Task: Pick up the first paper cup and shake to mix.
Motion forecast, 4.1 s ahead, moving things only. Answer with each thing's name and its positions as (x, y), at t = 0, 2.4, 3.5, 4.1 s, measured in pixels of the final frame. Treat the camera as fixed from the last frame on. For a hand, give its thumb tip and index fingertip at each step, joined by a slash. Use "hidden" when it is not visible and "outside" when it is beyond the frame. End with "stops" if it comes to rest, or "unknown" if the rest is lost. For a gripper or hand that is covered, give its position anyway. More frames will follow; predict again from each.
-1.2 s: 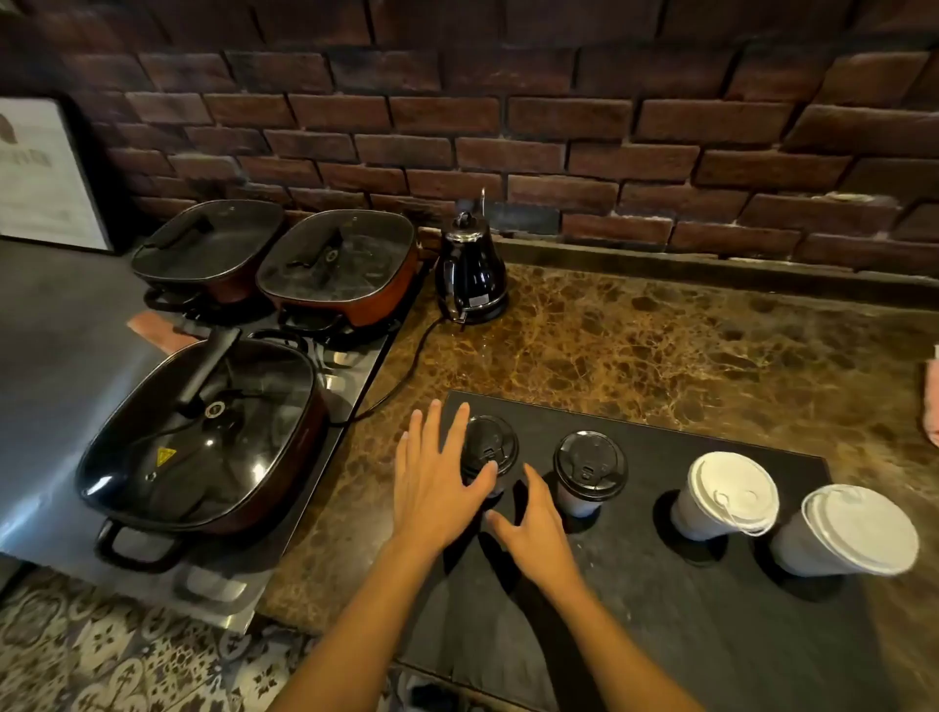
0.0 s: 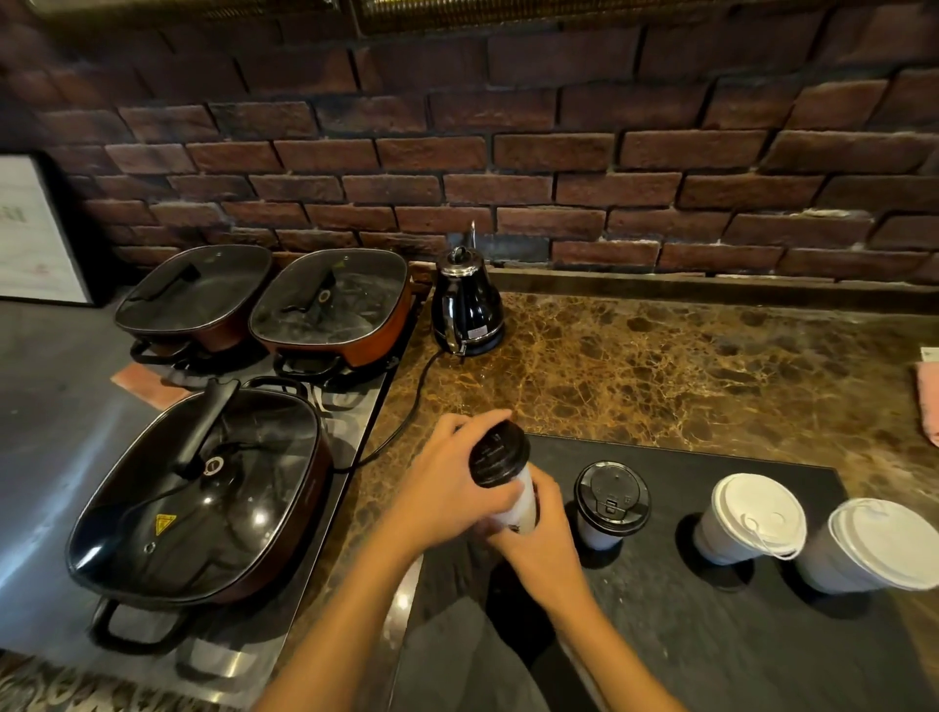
paper cup with black lid: (506, 479) (661, 458) (678, 422) (675, 412)
left hand: (516, 488)/(510, 409) (618, 334)/(653, 385) (627, 284)/(659, 285) (623, 265)/(654, 278)
right hand: (480, 523)/(508, 466) (754, 447)/(721, 438) (657, 506)/(713, 348) (645, 514)/(706, 346)

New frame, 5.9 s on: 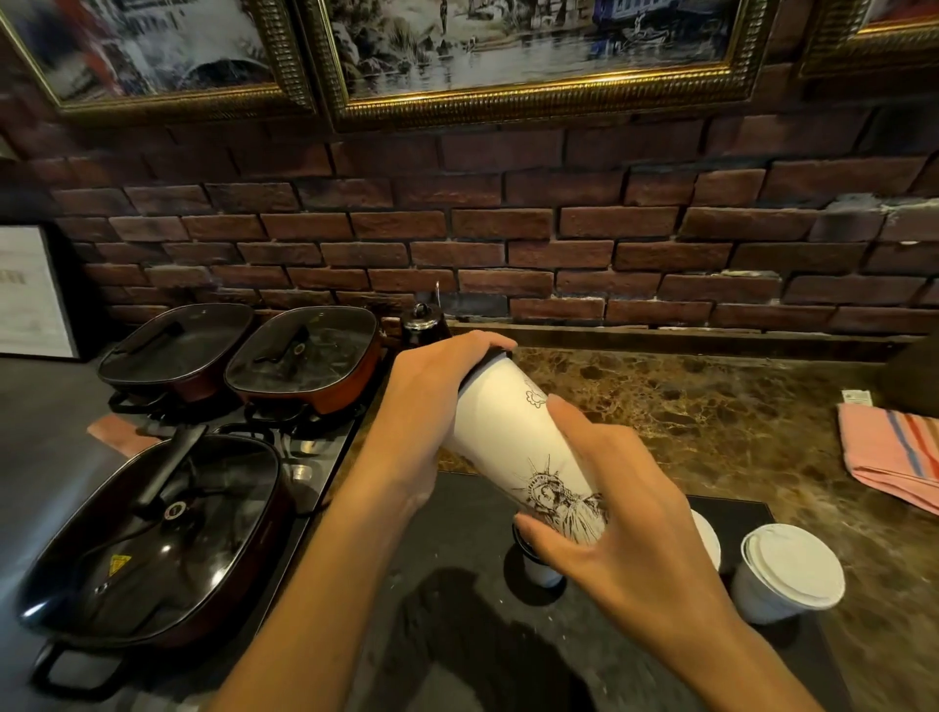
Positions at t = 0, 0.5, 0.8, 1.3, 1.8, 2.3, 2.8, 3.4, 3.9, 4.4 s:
paper cup with black lid: (522, 446) (530, 440) (544, 445) (544, 444) (522, 433) (518, 446) (500, 454) (490, 444) (482, 430) (496, 434)
left hand: (489, 337)/(515, 349) (489, 333)/(519, 344) (500, 334)/(534, 339) (485, 338)/(514, 310) (518, 391)/(489, 350) (509, 422)/(480, 342) (513, 440)/(465, 340) (506, 425)/(454, 342) (486, 418)/(441, 333) (505, 428)/(439, 324)
right hand: (517, 534)/(545, 398) (515, 528)/(546, 393) (525, 516)/(562, 397) (585, 460)/(547, 422) (522, 492)/(548, 415) (587, 451)/(465, 480) (505, 560)/(510, 432) (466, 553)/(531, 390) (539, 479)/(501, 435) (574, 475)/(481, 476)

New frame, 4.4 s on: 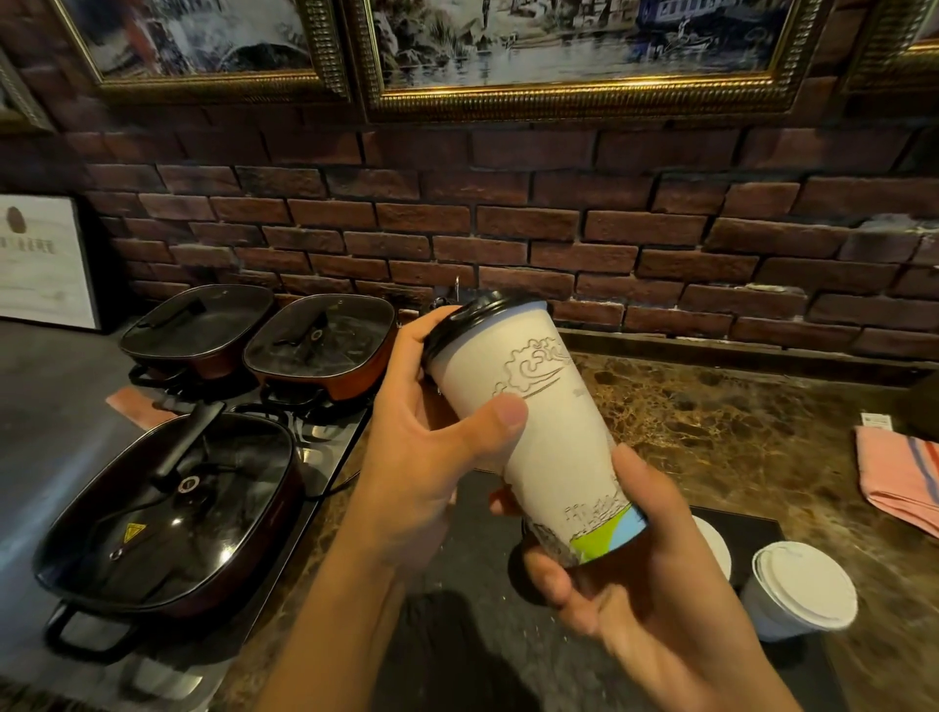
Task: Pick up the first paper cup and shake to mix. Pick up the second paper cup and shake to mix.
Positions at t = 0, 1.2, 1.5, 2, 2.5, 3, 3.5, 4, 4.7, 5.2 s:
paper cup with black lid: (534, 426) (513, 433) (468, 428) (436, 451) (430, 477) (444, 519) (447, 523) (456, 538) stops
paper cup with black lid: (548, 543) (548, 543) (548, 543) (548, 543) (548, 543) (548, 543) (548, 543) (548, 543) (566, 540) (563, 518)
left hand: (544, 420)/(478, 314) (513, 413)/(475, 323) (487, 415)/(436, 334) (463, 460)/(427, 393) (436, 487)/(417, 445) (433, 517)/(428, 493) (439, 526)/(427, 495) (446, 514)/(429, 469) (584, 560)/(584, 494) (572, 529)/(571, 473)
right hand: (619, 469)/(516, 466) (552, 478)/(514, 441) (508, 459)/(515, 413) (448, 409)/(460, 400) (437, 467)/(450, 455) (459, 523)/(463, 502) (460, 532)/(467, 508) (499, 618)/(514, 572) (540, 577)/(578, 524) (540, 559)/(563, 517)

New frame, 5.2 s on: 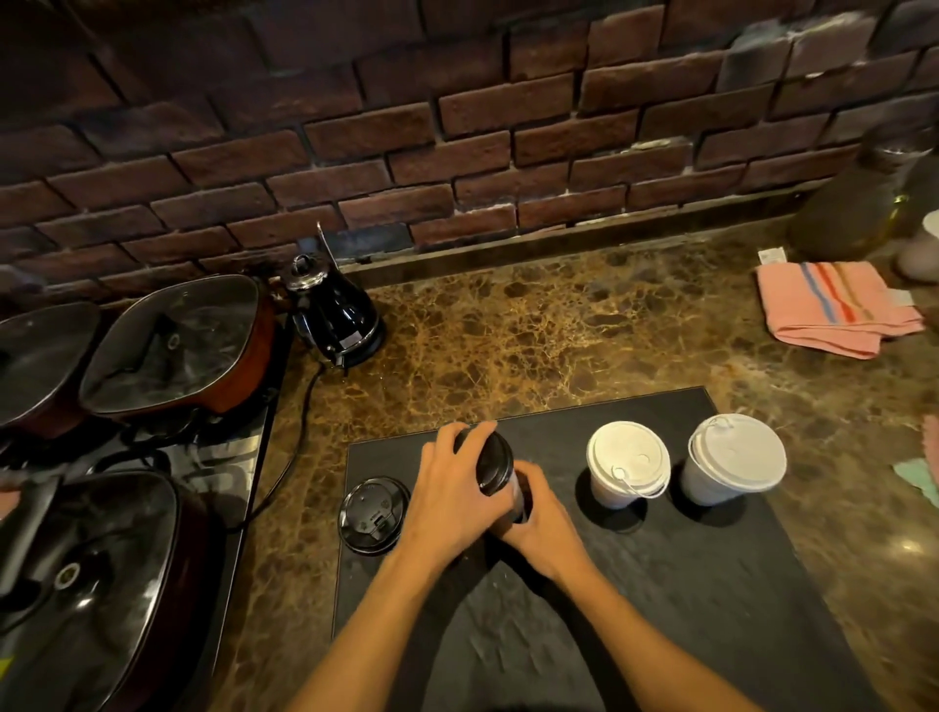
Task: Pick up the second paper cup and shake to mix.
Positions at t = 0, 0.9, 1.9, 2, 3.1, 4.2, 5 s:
paper cup with black lid: (496, 476) (507, 484) (524, 485) (533, 451) (493, 466) (513, 454) (500, 449)
left hand: (508, 483)/(494, 421) (447, 404)/(495, 378) unknown
right hand: (486, 519)/(499, 469) (558, 450)/(522, 457) (584, 435)/(552, 448) (567, 420)/(549, 420) (484, 560)/(496, 417) (518, 519)/(514, 416) (478, 565)/(509, 396)

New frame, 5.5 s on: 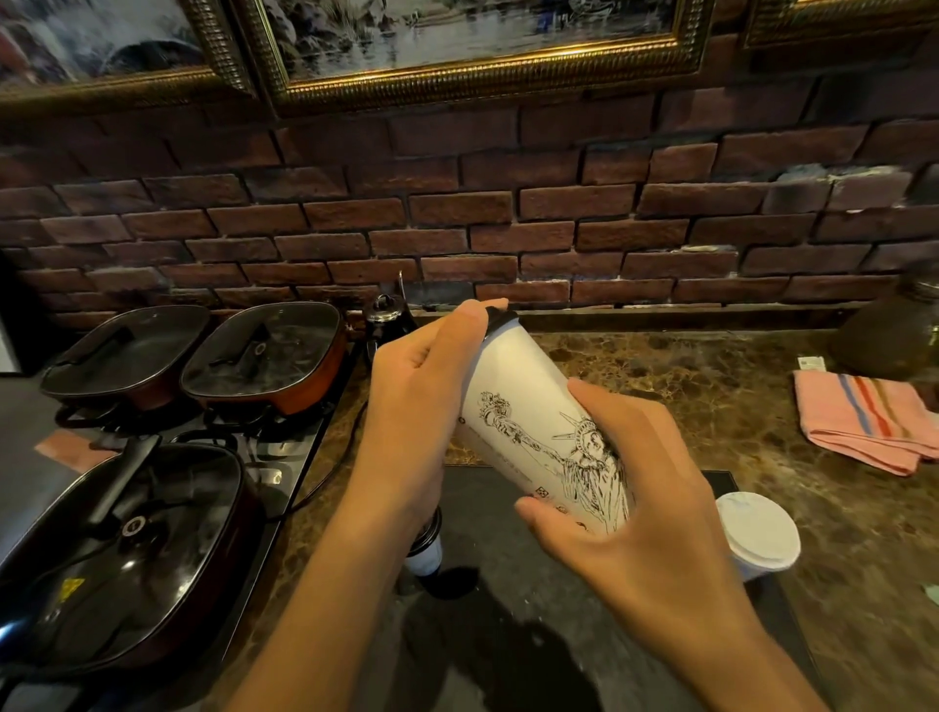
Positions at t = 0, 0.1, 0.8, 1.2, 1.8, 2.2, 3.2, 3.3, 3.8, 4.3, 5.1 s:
paper cup with black lid: (540, 426) (547, 424) (558, 442) (553, 428) (538, 419) (534, 425) (530, 429) (531, 431) (534, 433) (547, 449) (535, 466)
left hand: (479, 295)/(491, 355) (483, 296)/(491, 361) (483, 319)/(527, 335) (503, 362)/(498, 321) (543, 383)/(504, 317) (538, 397)/(503, 320) (534, 404)/(493, 321) (529, 412)/(493, 323) (544, 413)/(494, 327) (533, 440)/(495, 348) (563, 498)/(535, 438)
right hand: (513, 516)/(550, 384) (528, 507)/(554, 388) (582, 488)/(567, 394) (600, 461)/(560, 407) (488, 510)/(583, 366) (615, 460)/(538, 414) (522, 525)/(566, 410) (566, 507)/(548, 428) (514, 512)/(581, 410) (614, 469)/(506, 505) (563, 453)/(542, 430)

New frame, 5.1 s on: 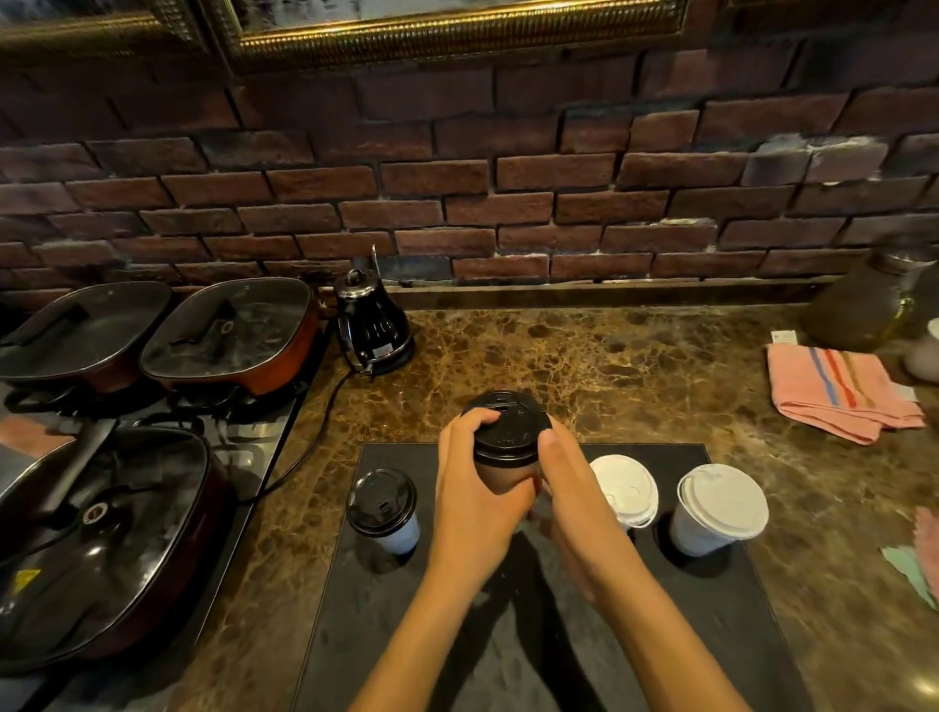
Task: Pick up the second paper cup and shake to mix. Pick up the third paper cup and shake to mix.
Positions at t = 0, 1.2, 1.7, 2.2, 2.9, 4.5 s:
paper cup with black lid: (508, 443) (487, 509) (491, 521) stops
paper cup with white lid: (625, 492) (625, 492) (625, 492) (625, 492) (781, 436) (835, 454)
left hand: (536, 476)/(507, 415) (489, 523)/(465, 487) (493, 546)/(459, 526) (609, 581)/(587, 524) (650, 515)/(633, 457) (759, 359)/(789, 297)
right hand: (536, 430)/(515, 407) (511, 504)/(494, 485) (528, 507)/(531, 491) (627, 599)/(651, 556) (619, 515)/(613, 494) (837, 439)/(781, 409)

